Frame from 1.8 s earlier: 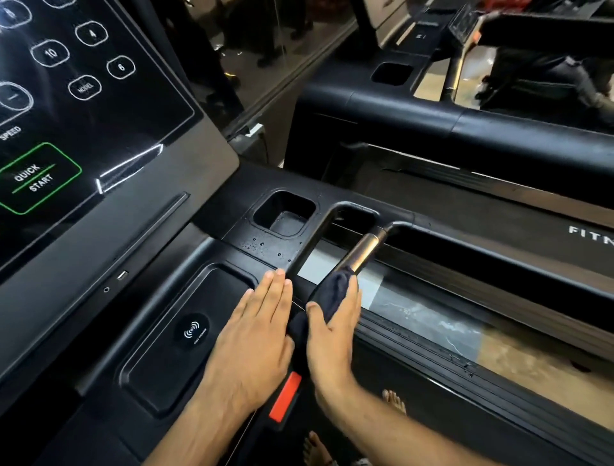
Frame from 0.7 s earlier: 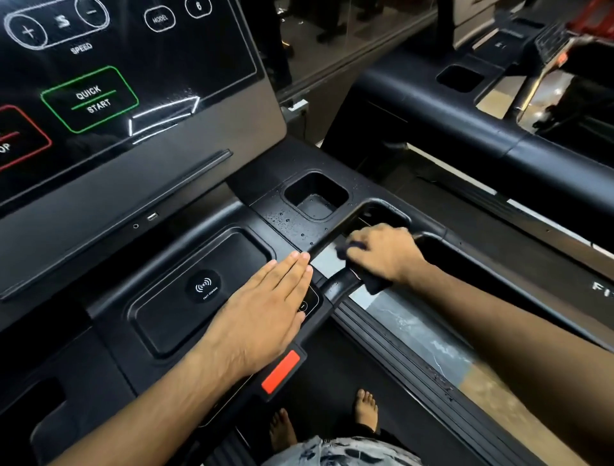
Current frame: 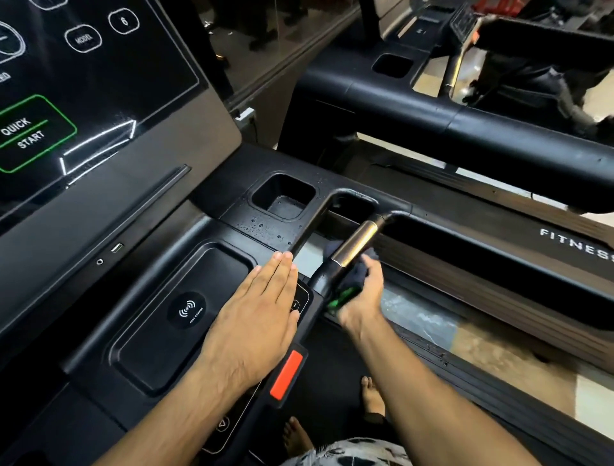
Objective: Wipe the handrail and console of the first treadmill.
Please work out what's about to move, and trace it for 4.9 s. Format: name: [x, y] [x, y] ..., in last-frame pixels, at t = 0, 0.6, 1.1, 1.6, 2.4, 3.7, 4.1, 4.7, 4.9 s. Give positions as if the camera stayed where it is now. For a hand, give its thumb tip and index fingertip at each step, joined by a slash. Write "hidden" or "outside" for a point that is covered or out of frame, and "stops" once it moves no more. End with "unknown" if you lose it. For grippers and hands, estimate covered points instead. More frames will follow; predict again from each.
dark navy cleaning cloth with green patch: [347, 277] [327, 276] [330, 221] [285, 250] [325, 215] [324, 206] [288, 229] [244, 229] [245, 208]
left hand: [294, 310]/[286, 267] [288, 306]/[286, 264] [276, 266]/[271, 230] [253, 248]/[227, 216] [257, 242]/[230, 211] [254, 241]/[228, 211] [252, 245]/[222, 214] [242, 248]/[206, 219] [238, 247]/[203, 218]
right hand: [358, 251]/[346, 253] [315, 287]/[339, 247] [327, 222]/[327, 210] [284, 224]/[305, 228] [338, 205]/[346, 213] [317, 200]/[348, 205] [269, 244]/[285, 208] [244, 255]/[229, 229] [227, 223]/[220, 196]

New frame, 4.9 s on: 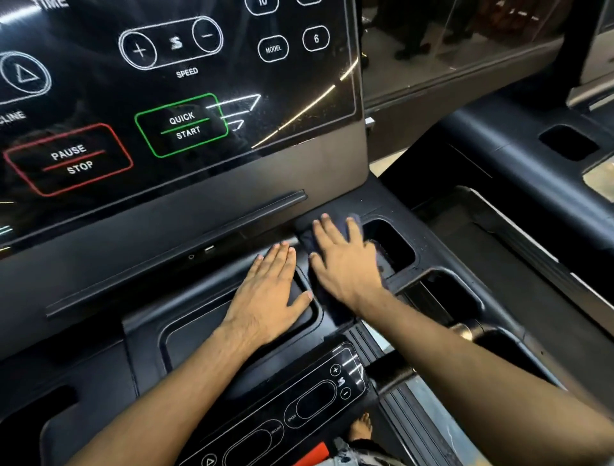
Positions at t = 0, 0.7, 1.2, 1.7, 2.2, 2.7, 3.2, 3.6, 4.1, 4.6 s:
dark navy cleaning cloth with green patch: [334, 245] [320, 269] [393, 269] [425, 245] [384, 219] [368, 198] [333, 219] [344, 201] [333, 161] [346, 165]
left hand: [312, 286]/[291, 240] [301, 284]/[288, 240] [320, 289]/[307, 245] [342, 282]/[334, 240] [355, 261]/[338, 222] [346, 266]/[320, 230] [343, 257]/[318, 224] [348, 253]/[329, 220] [352, 245]/[334, 214] [352, 242]/[339, 214]
right hand: [311, 253]/[315, 221] [318, 281]/[318, 242] [372, 273]/[397, 249] [406, 249]/[435, 232] [377, 229]/[378, 202] [348, 200]/[343, 185] [330, 233]/[308, 214] [343, 204]/[325, 187] [317, 191]/[305, 176] [336, 160]/[335, 143]

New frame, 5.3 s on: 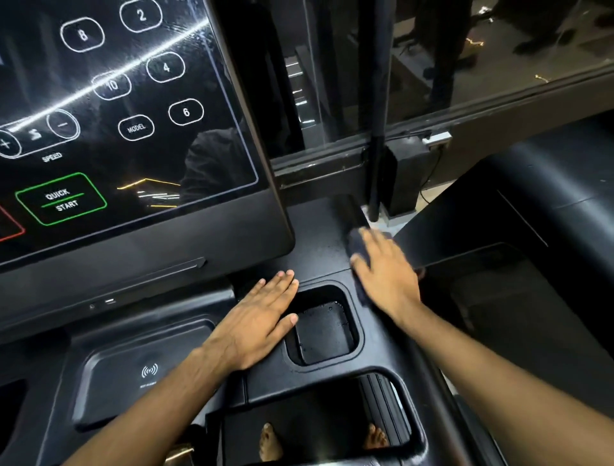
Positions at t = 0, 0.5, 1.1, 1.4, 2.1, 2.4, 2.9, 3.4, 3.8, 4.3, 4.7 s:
dark navy cleaning cloth with green patch: [363, 255] [369, 264] [347, 207] [372, 242] [378, 328] [312, 322] [277, 315] [284, 337] [323, 355] [330, 299] [347, 300]
left hand: [295, 313]/[297, 275] [309, 309]/[311, 271] [325, 292]/[324, 260] [324, 295]/[328, 267] [294, 319]/[304, 279] [272, 312]/[287, 276] [250, 312]/[267, 281] [247, 307]/[266, 278] [256, 307]/[271, 276] stops
right hand: [350, 263]/[353, 234] [364, 268]/[373, 239] [339, 204]/[355, 189] [361, 244]/[381, 230] [351, 345]/[383, 308] [313, 322]/[319, 297] [256, 318]/[300, 292] [268, 319]/[279, 317] [335, 354]/[324, 354] [323, 330]/[295, 329] [325, 340]/[324, 322]

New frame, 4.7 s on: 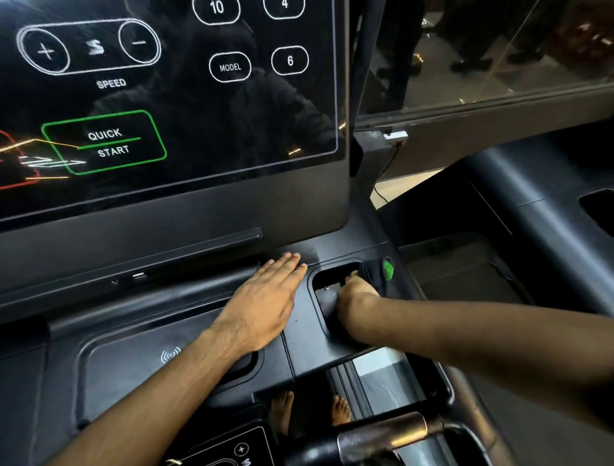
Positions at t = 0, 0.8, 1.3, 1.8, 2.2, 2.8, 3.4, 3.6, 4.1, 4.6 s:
dark navy cleaning cloth with green patch: [369, 279] [325, 285] [342, 319] [356, 280] [370, 284] [346, 318] [335, 329] [337, 330] [389, 287] [402, 288]
left hand: [291, 289]/[303, 258] [294, 284]/[307, 252] [293, 283]/[308, 250] [296, 284]/[311, 250] [295, 285]/[310, 252] [294, 284]/[310, 250] [293, 285]/[311, 254] [294, 287]/[310, 255] [294, 287]/[311, 254] [349, 284]/[365, 256]
right hand: [352, 316]/[343, 300] [341, 275]/[349, 267] [337, 323]/[337, 306] [353, 307]/[338, 308] [351, 310]/[334, 290] [335, 312]/[332, 312] [340, 318]/[335, 302] [348, 326]/[348, 311] [358, 316]/[356, 295] [383, 298]/[402, 272]

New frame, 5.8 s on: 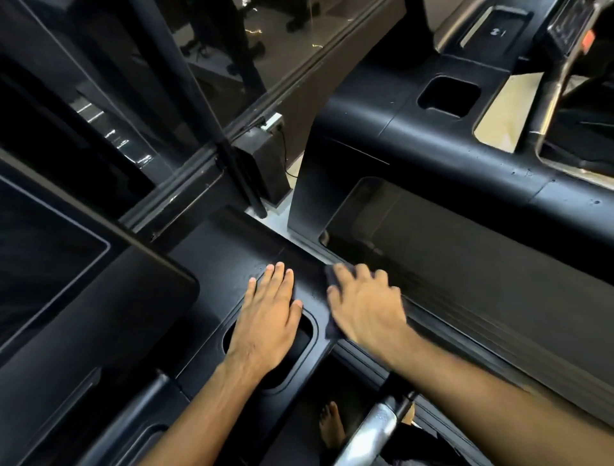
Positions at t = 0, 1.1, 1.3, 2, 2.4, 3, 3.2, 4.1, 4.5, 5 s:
dark navy cleaning cloth with green patch: [339, 293] [361, 313] [382, 312] [404, 345] [466, 376] [489, 395] [492, 389] outside [599, 447] outside
left hand: [297, 293]/[287, 262] [338, 315]/[331, 280] [347, 316]/[341, 283] [377, 337]/[375, 299] [399, 353]/[400, 312] [441, 377]/[438, 334] [453, 385]/[451, 341] [535, 441]/[521, 383] outside/[554, 406] outside/[604, 439]
right hand: [331, 303]/[339, 282] [372, 307]/[366, 286] [371, 332]/[367, 302] [394, 356]/[398, 325] [468, 344]/[473, 331] [495, 371]/[494, 352] [477, 389]/[480, 362] [583, 436]/[578, 413] outside/[593, 439] outside

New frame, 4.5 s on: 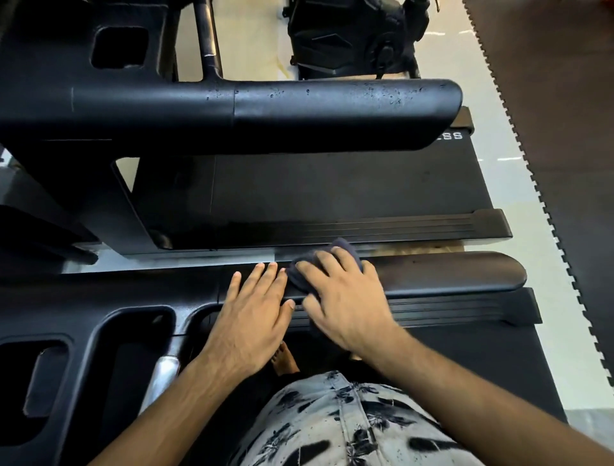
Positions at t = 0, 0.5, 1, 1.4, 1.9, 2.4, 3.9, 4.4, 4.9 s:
dark navy cleaning cloth with green patch: [321, 266] [404, 258] [402, 269] [459, 254] [492, 262] [466, 301] [367, 301] [332, 303] [290, 307]
left hand: [296, 295]/[285, 261] [326, 295]/[318, 260] [356, 288]/[348, 254] [380, 286]/[373, 255] [427, 284]/[424, 254] [458, 287]/[466, 271] [363, 283]/[370, 277] [322, 285]/[328, 275] [274, 287]/[287, 279]
right hand: [323, 284]/[322, 263] [388, 252]/[393, 242] [414, 254]/[414, 244] [443, 251]/[443, 242] [480, 268]/[489, 242] [495, 296]/[512, 298] [393, 304]/[405, 308] [357, 305]/[369, 309] [310, 307]/[319, 314]

